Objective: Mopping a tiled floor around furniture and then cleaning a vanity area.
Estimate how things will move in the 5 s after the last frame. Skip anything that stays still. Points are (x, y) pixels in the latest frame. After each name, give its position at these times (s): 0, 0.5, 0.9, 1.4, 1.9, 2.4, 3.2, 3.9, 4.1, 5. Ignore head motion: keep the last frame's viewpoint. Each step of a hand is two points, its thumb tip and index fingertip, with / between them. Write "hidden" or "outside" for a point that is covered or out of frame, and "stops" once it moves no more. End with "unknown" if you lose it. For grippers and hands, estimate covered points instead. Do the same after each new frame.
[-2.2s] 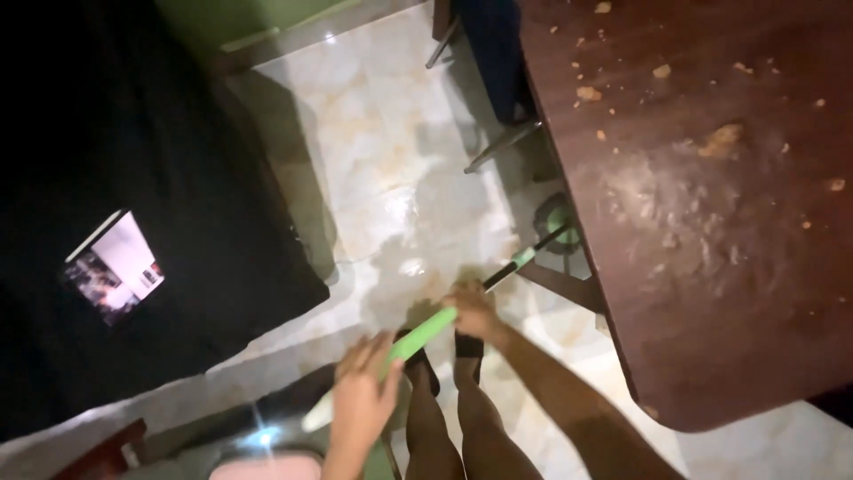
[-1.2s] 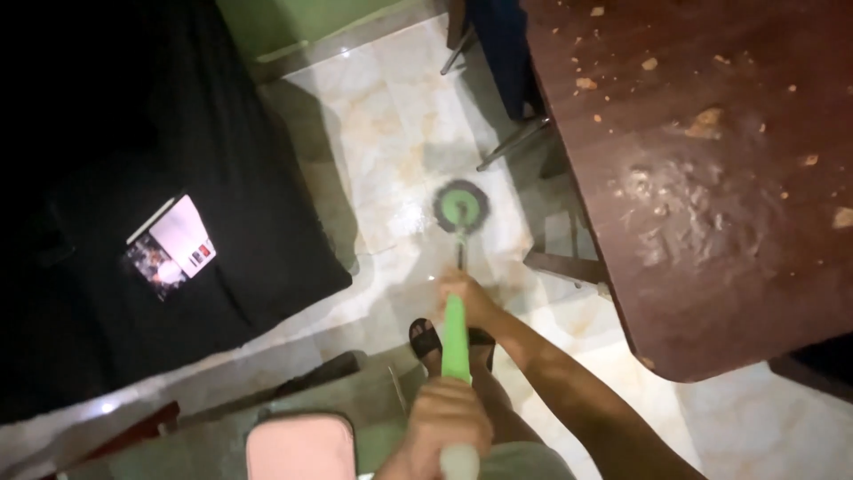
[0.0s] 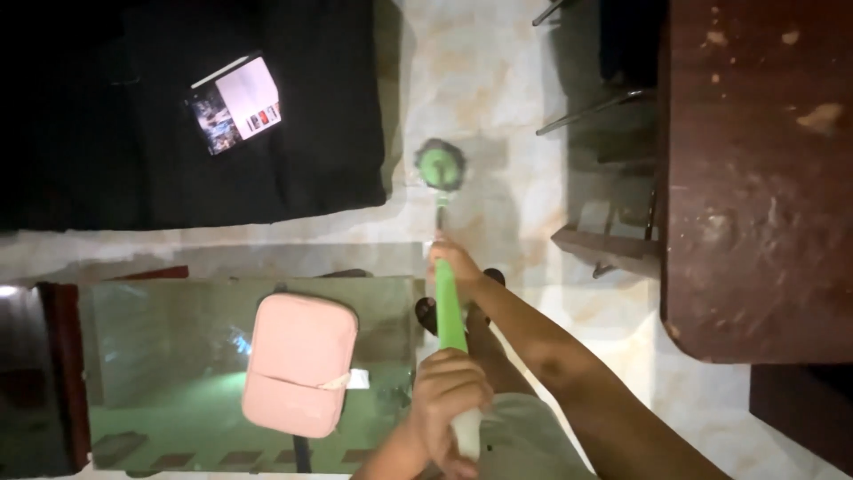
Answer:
green-handled spin mop: (444, 267) (484, 307) (561, 310) (454, 336) (533, 390) (509, 443) outside outside outside outside
left hand: (477, 465)/(479, 406) outside/(502, 445) (592, 475)/(585, 446) outside/(562, 460) outside outside outside outside outside outside
right hand: (429, 271)/(438, 266) (470, 301)/(465, 286) (540, 304)/(549, 298) (437, 327)/(432, 316) (507, 360)/(512, 364) (491, 397)/(497, 392) (554, 462)/(559, 459) (487, 468)/(488, 469) (448, 466)/(439, 463) (448, 458)/(446, 457)

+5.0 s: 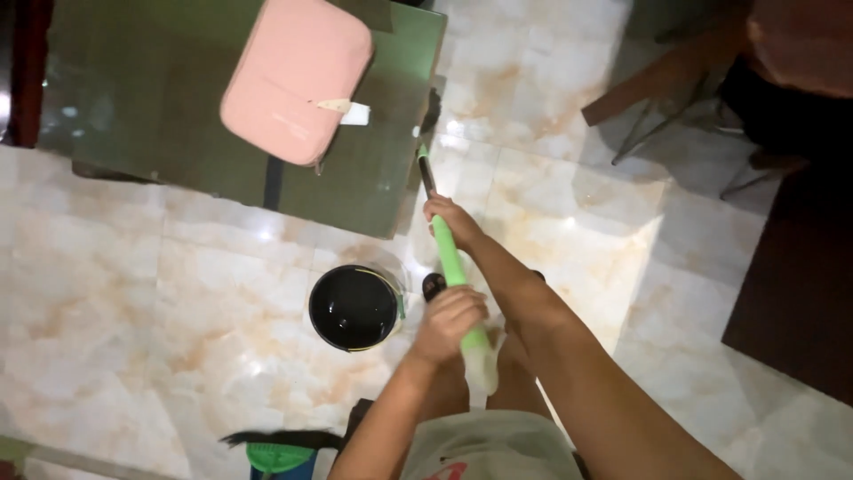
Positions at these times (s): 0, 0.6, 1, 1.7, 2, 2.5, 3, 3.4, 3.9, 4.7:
green-handled spin mop: (440, 227) (587, 288) (507, 283) (501, 293) (503, 280) (584, 283) (501, 244) (463, 221) (509, 259) (567, 193)
left hand: (490, 332)/(484, 319) (591, 389)/(592, 373) (593, 446)/(570, 418) (657, 410)/(636, 406) (655, 400)/(653, 383) (761, 424)/(757, 410) (535, 248)/(528, 254) (492, 240)/(485, 240) (520, 296)/(520, 284) (606, 288)/(598, 247)
right hand: (431, 228)/(431, 222) (558, 277)/(564, 276) (486, 280)/(489, 273) (487, 290)/(487, 292) (490, 276)/(493, 279) (557, 266)/(563, 280) (484, 235)/(486, 233) (446, 222)/(451, 209) (499, 243)/(503, 245) (534, 190)/(540, 190)

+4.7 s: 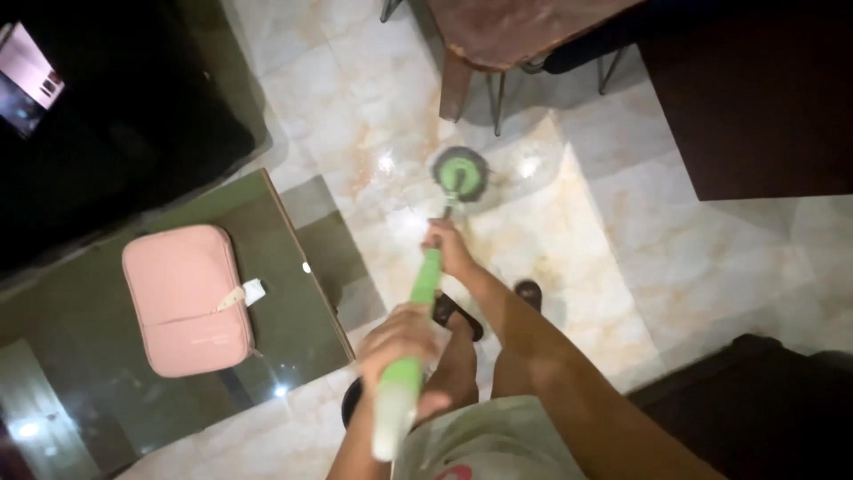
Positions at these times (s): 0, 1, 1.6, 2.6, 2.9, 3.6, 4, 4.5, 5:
green-handled spin mop: (432, 259) (723, 368) (793, 391) (758, 159) (820, 273) outside outside (831, 283) (754, 150)
left hand: (456, 394)/(438, 351) outside outside (802, 254)/(806, 244) (848, 368)/outside outside outside outside (842, 231)/outside
right hand: (430, 239)/(433, 238) (659, 334)/(668, 336) (708, 360)/(717, 365) (684, 157)/(693, 162) (745, 254)/(754, 262) (791, 367)/(806, 378) (786, 371)/(797, 382) (731, 270)/(744, 276) (665, 155)/(677, 155)

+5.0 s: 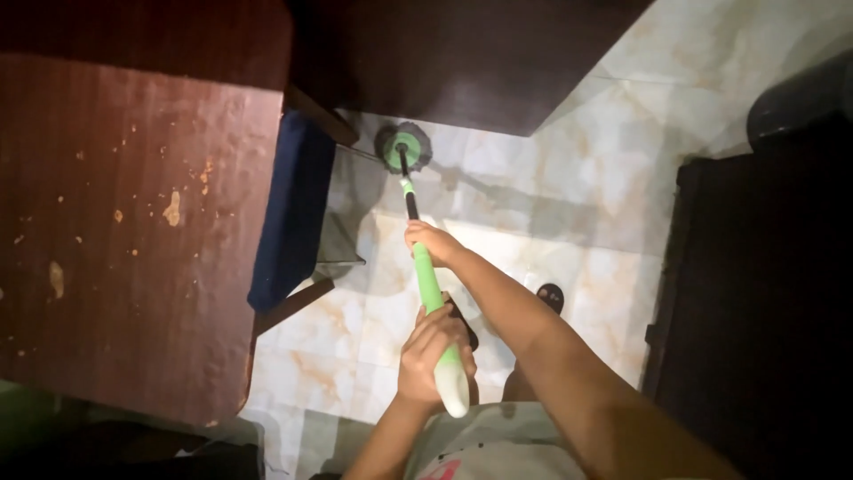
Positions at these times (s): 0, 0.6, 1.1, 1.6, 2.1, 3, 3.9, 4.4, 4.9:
green-handled spin mop: (421, 253) (621, 283) (649, 298) (450, 285) (467, 300) (669, 346) (362, 352) (528, 390) (668, 406)
left hand: (468, 347)/(464, 337) (646, 416)/(652, 388) (650, 427)/(664, 399) (477, 418)/(471, 394) (527, 428)/(521, 407) (670, 478)/(684, 451) (408, 466)/(392, 458) outside outside
right hand: (412, 254)/(416, 250) (593, 278)/(599, 277) (623, 292)/(627, 290) (445, 271)/(447, 271) (452, 288)/(457, 288) (646, 319)/(646, 326) (363, 336)/(365, 332) (510, 360)/(514, 364) (643, 375)/(645, 375)

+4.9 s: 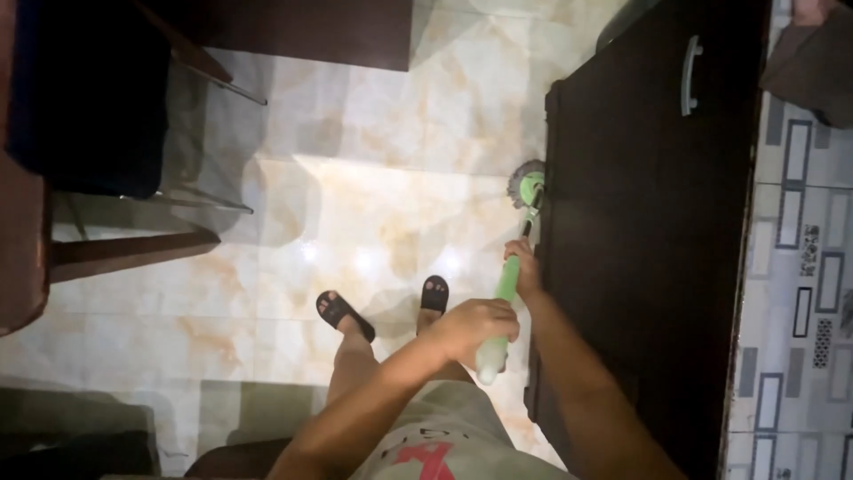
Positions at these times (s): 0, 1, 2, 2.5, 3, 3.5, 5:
green-handled spin mop: (512, 264) (178, 304) (508, 328) (376, 336) (235, 376) (418, 370) (207, 465)
left hand: (499, 368)/(507, 342) (195, 407)/(171, 386) (498, 449)/(505, 425) outside/(358, 457) outside outside outside
right hand: (506, 259)/(507, 258) (206, 295)/(208, 292) (501, 308)/(501, 309) (387, 313)/(383, 315) (258, 354)/(257, 351) (418, 343)/(420, 345) (236, 426)/(231, 426)

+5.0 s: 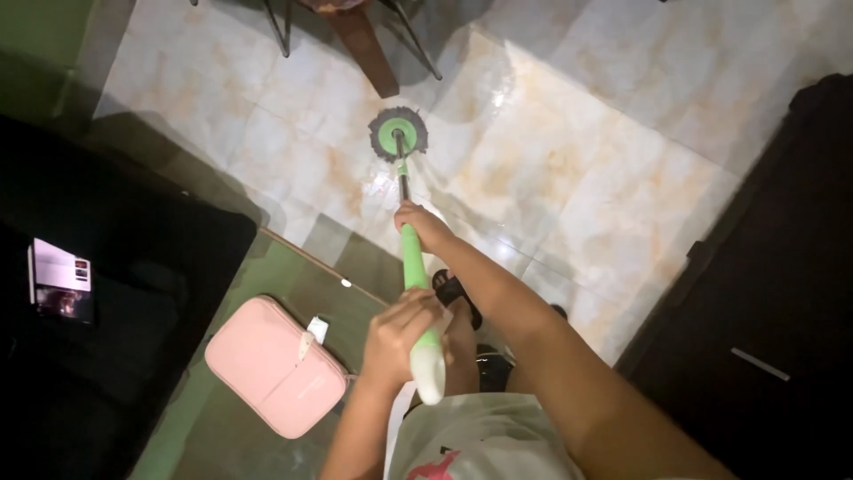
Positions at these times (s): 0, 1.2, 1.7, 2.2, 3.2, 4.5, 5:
green-handled spin mop: (409, 237) (689, 354) (490, 276) (394, 270) (682, 410) (531, 355) (671, 417)
left hand: (449, 336)/(441, 314) (695, 479)/(710, 453) (496, 415)/(496, 389) (405, 387)/(397, 366) outside outside outside
right hand: (404, 235)/(405, 231) (654, 330)/(657, 333) (480, 261)/(479, 259) (388, 261)/(389, 260) (649, 371)/(647, 379) (498, 325)/(503, 331) (642, 388)/(643, 390)

